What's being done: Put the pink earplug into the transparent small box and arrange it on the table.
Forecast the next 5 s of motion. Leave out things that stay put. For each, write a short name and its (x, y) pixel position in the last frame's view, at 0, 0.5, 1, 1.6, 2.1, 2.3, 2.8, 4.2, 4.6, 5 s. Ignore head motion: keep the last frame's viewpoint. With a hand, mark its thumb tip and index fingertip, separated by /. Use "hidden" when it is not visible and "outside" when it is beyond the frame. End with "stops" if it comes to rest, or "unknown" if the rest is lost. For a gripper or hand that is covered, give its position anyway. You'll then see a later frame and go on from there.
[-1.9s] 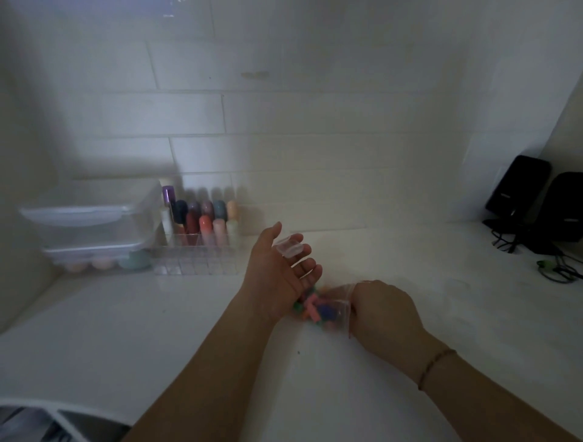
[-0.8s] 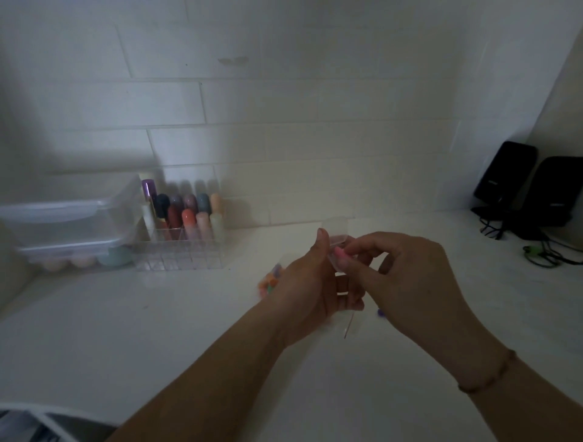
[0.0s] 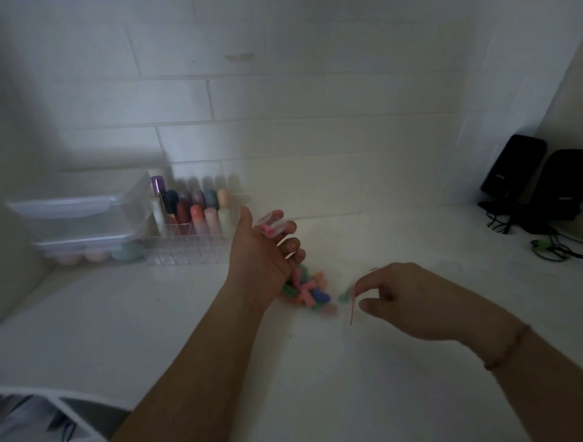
small transparent box: (272, 227) (276, 232) (275, 233) (323, 239) (338, 250) (339, 251) (354, 253) outside outside outside
zip bag of colorful earplugs: (312, 292) (313, 293) (312, 293) (289, 282) stops
pink earplug: (268, 231) (272, 236) (271, 237) (316, 241) (333, 253) (331, 252) (347, 255) hidden hidden hidden
pink earplug: hidden hidden hidden (359, 230) (345, 252) (342, 251) (358, 255) hidden hidden hidden
left hand: (247, 204)/(282, 218) (251, 207)/(286, 225) (252, 207)/(287, 225) (294, 206)/(342, 231) (320, 215)/(365, 244) (338, 229)/(366, 242) (358, 249)/(351, 215) outside outside outside
right hand: (357, 297)/(345, 295) (326, 294)/(316, 266) (329, 291)/(329, 279) (365, 234)/(368, 238) (351, 255)/(345, 254) (373, 237)/(365, 229) (350, 245)/(351, 249) outside outside outside

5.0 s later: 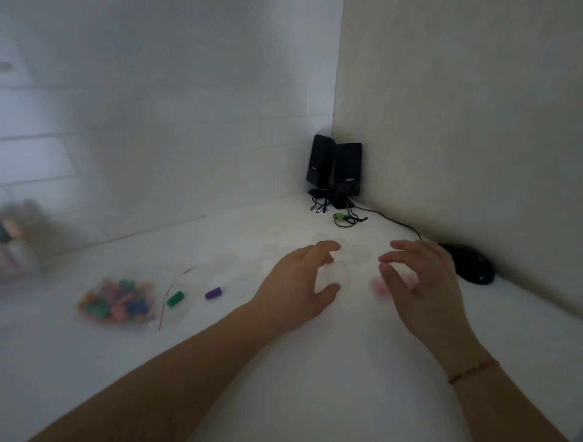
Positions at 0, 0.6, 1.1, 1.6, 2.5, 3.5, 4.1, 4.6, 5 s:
small transparent box: (335, 273) (231, 255) (236, 265) (227, 265) (243, 286) (45, 260) (61, 270) stops
left hand: (340, 283)/(339, 243) (217, 248)/(247, 262) (228, 267)/(245, 253) (221, 271)/(229, 257) (247, 313)/(262, 267) (23, 238)/(62, 241) (23, 252)/(71, 254) (15, 249)/(78, 250) (14, 248)/(80, 249)
right hand: (381, 263)/(379, 263) (241, 248)/(225, 237) (227, 278)/(231, 255) (239, 272)/(241, 268) (240, 264)/(232, 263) (176, 289)/(191, 301) (114, 317)/(109, 301) (100, 314)/(116, 301) (107, 309)/(115, 305)

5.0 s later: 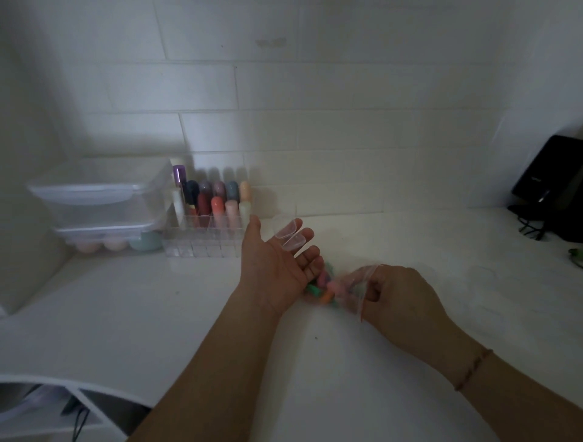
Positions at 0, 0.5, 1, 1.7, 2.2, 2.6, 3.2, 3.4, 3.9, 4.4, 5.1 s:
small transparent box: (291, 237) (308, 222) (341, 229) (293, 222) (296, 230) (301, 229) (459, 315) (483, 333) (536, 384) outside outside
zip bag of colorful earplugs: (330, 288) (351, 303) (351, 303) (339, 295) (329, 290) (352, 300) stops
pink earplug: (335, 287) (425, 271) (346, 242) (293, 231) (295, 237) (301, 237) (496, 349) (536, 376) outside hidden hidden
pink earplug: hidden hidden hidden hidden hidden (408, 284) (545, 347) outside outside hidden hidden
left hand: (263, 212)/(305, 225) (273, 195)/(322, 211) (302, 203)/(368, 221) (254, 197)/(306, 212) (260, 203)/(306, 220) (268, 197)/(313, 217) (451, 271)/(546, 330) (493, 289)/outside outside outside outside
right hand: (332, 295)/(337, 292) (426, 279)/(437, 285) (345, 237)/(356, 247) (369, 297)/(351, 282) (333, 290)/(336, 284) (405, 285)/(419, 290) (548, 360)/(550, 360) outside outside outside outside

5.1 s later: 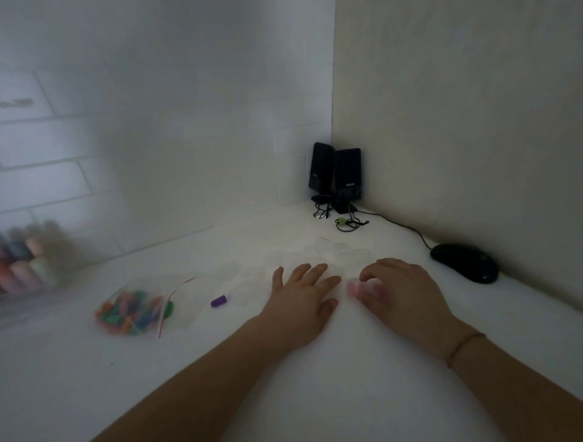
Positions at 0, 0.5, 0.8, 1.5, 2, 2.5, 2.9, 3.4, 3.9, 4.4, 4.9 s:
small transparent box: (361, 290) (377, 288) (387, 286) stops
small transparent box: hidden hidden hidden (188, 255) (90, 288) (71, 285) (80, 281) (101, 291) (45, 302) (70, 296) (82, 289)
zip bag of colorful earplugs: (134, 312) (134, 312) (134, 312) (134, 312) (134, 312) (134, 312) (134, 312) (134, 312) (134, 312) (104, 315) (88, 323)
left hand: (332, 299)/(337, 273) (278, 288)/(283, 292) (153, 266)/(158, 275) (102, 290)/(107, 319) (75, 275)/(123, 282) (44, 278)/(105, 266) (59, 282)/(97, 270) (97, 299)/(128, 278) (47, 289)/(56, 284) (104, 296)/(68, 267) (120, 307)/(79, 265)
right hand: (359, 289)/(366, 288) (352, 281)/(345, 287) (283, 282)/(283, 289) (182, 264)/(182, 242) (98, 297)/(60, 255) (77, 287)/(84, 281) (92, 283)/(93, 284) (85, 272)/(86, 277) (175, 318)/(164, 310) (139, 305)/(157, 295) (137, 316)/(131, 304)

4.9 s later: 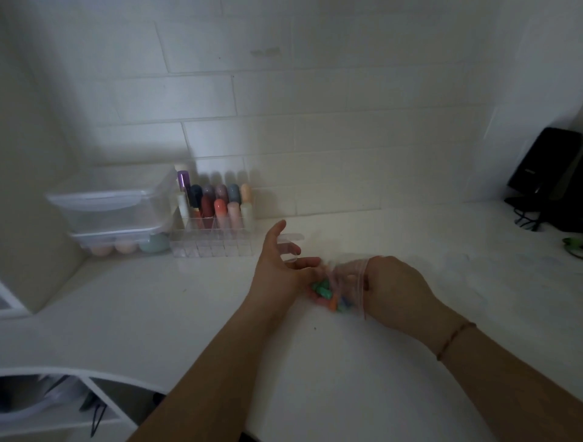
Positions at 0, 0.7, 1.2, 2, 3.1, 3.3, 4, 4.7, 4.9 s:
small transparent box: (289, 244) (305, 237) (330, 253) (329, 261) (326, 261) (325, 262) (324, 258) (331, 267) (331, 268)
zip bag of colorful earplugs: (332, 289) (372, 296) (372, 296) (372, 296) (370, 293) (371, 291) (375, 298) stops
pink earplug: hidden (478, 249) (331, 262) (334, 265) (331, 266) (330, 267) (328, 264) (326, 275) (326, 275)
pink earplug: hidden hidden hidden hidden hidden hidden (377, 248) (338, 269) (338, 270)
left hand: (321, 272)/(287, 220) (301, 230)/(321, 233) (316, 238)/(345, 249) (322, 245)/(341, 251) (322, 247)/(338, 252) (321, 247)/(339, 252) (312, 241)/(337, 249) (324, 250)/(347, 255) (318, 248)/(347, 255)
right hand: (334, 287)/(325, 272) (469, 250)/(484, 244) (325, 265)/(340, 263) (455, 304)/(448, 304) (366, 293)/(364, 277) (367, 289)/(365, 281) (386, 242)/(383, 246) (344, 270)/(340, 268) (360, 254)/(348, 253)

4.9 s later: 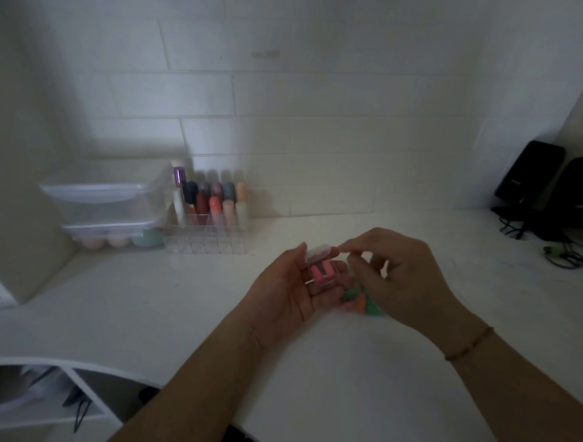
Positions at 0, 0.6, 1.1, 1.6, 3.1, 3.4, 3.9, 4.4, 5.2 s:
small transparent box: (322, 267) (356, 285) outside (578, 349) stops
small transparent box: hidden hidden hidden hidden (430, 286) (428, 287) (427, 292) (398, 273) (292, 230)
zip bag of colorful earplugs: (361, 302) (361, 302) (361, 302) (361, 302) (361, 302) (361, 302) (361, 302) (361, 302) (326, 282)
pink earplug: (317, 273) (350, 285) hidden hidden hidden hidden hidden hidden hidden
pink earplug: (329, 269) (360, 286) hidden hidden hidden hidden hidden hidden hidden
left hand: (311, 247)/(338, 255) (347, 281)/(340, 224) (454, 343)/(441, 275) (356, 310)/(372, 292) (438, 270)/(433, 267) (449, 291)/(429, 274) (450, 296)/(435, 282) (420, 287)/(424, 268) (310, 231)/(309, 228)
right hand: (351, 253)/(339, 252) (340, 295)/(340, 265) outside (554, 349)/(562, 329) (452, 292)/(447, 281) (450, 291)/(447, 291) (449, 291)/(447, 295) (487, 296)/(453, 283) (363, 286)/(348, 273)

